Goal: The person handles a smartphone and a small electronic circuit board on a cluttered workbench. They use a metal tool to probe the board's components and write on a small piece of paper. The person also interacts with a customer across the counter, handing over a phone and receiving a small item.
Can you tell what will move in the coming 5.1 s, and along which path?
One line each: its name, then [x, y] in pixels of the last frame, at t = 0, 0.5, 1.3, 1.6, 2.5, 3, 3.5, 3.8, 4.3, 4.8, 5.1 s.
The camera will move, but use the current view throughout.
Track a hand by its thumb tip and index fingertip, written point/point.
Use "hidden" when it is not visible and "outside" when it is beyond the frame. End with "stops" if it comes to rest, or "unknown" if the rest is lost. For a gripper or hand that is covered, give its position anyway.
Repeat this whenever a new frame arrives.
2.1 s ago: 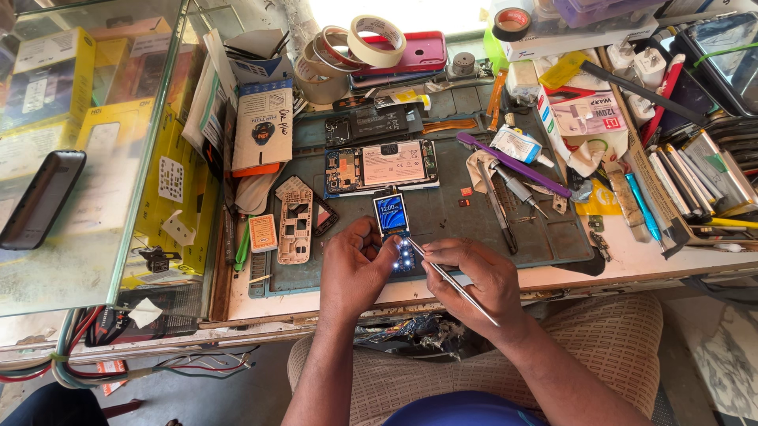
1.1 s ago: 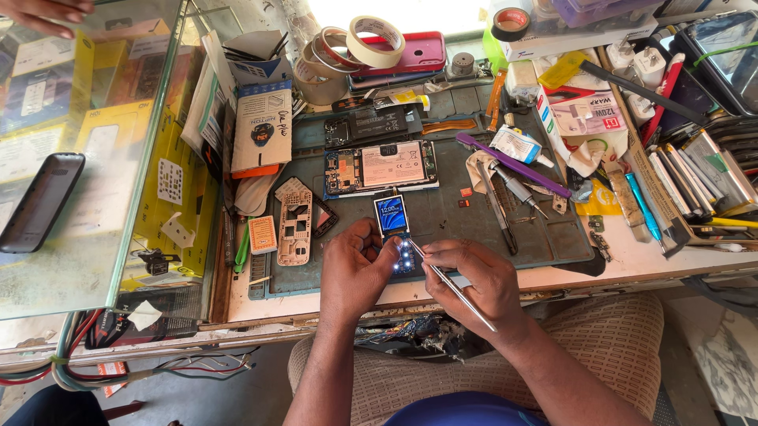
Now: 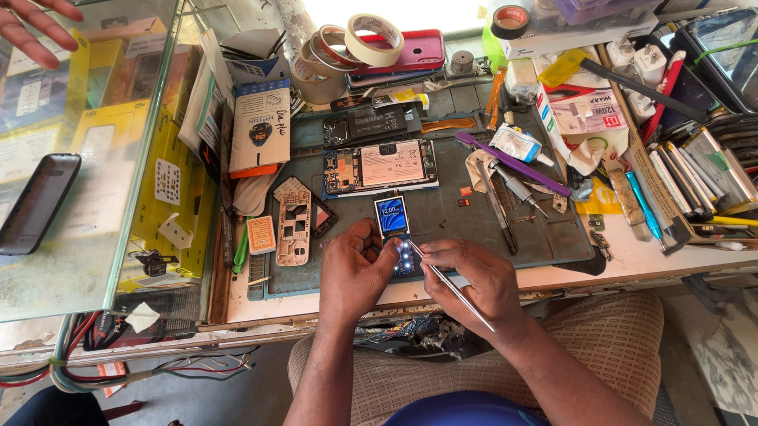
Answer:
small blue phone circuit board with screen: [394, 233] [394, 233] [393, 234] [393, 235] [393, 234] [405, 242] [388, 234] [388, 234] [410, 249] stops
metal tweezers: [450, 285] [450, 285] [449, 286] [447, 294] [470, 269] [474, 245] [492, 151] [481, 148] [468, 263] [447, 254] [498, 199]
small white phone battery: hidden hidden hidden hidden hidden [424, 239] [461, 160] [454, 156] stops
left hand: [397, 241]/[391, 245] [396, 242]/[391, 245] [396, 243]/[392, 243] [395, 242]/[393, 240] [396, 243]/[393, 242] [407, 252]/[408, 243] [392, 243]/[395, 238] [385, 250]/[391, 249] [416, 299]/[406, 251] [368, 303]/[367, 273] [363, 296]/[362, 268]
right hand: [423, 272]/[430, 260] [423, 273]/[430, 260] [421, 274]/[429, 261] [419, 279]/[426, 265] [435, 255]/[436, 236] [431, 238]/[436, 232] [469, 151]/[477, 143] [462, 147]/[468, 139] [432, 287]/[441, 251] [418, 272]/[421, 243] [509, 226]/[505, 207]

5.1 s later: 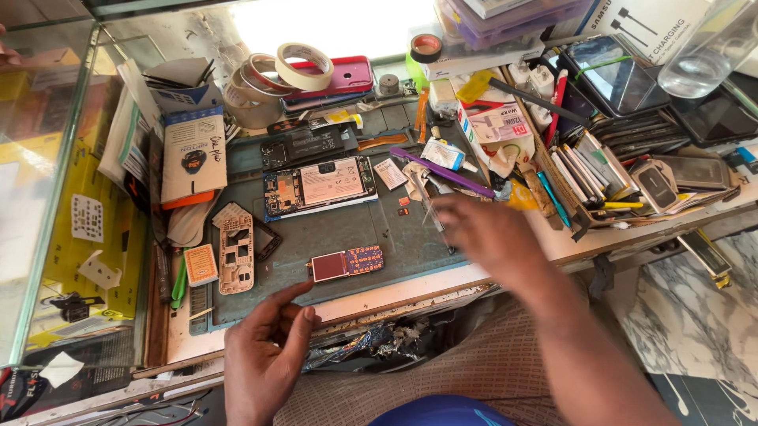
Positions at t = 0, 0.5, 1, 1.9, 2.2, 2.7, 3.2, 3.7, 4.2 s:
small blue phone circuit board with screen: [347, 263] [351, 261] [349, 263] [349, 264] [355, 279] stops
metal tweezers: [428, 204] hidden hidden hidden hidden [499, 182] stops
purple toothbrush: [442, 172] [442, 172] [436, 169] [439, 142] [445, 192] [402, 255] [396, 239] [396, 259] [393, 256]
left hand: [308, 311]/[307, 284] [341, 286]/[327, 259] [344, 285]/[322, 244] [341, 283]/[327, 253] [337, 294]/[338, 261] [341, 296]/[345, 261] stops
right hand: [441, 228]/[436, 211] [502, 194]/[523, 190] [438, 168]/[437, 166] [445, 149]/[454, 140] [445, 204]/[452, 194] [401, 266]/[392, 255] [388, 264]/[390, 262] [390, 263]/[397, 259] [392, 270]/[398, 263]

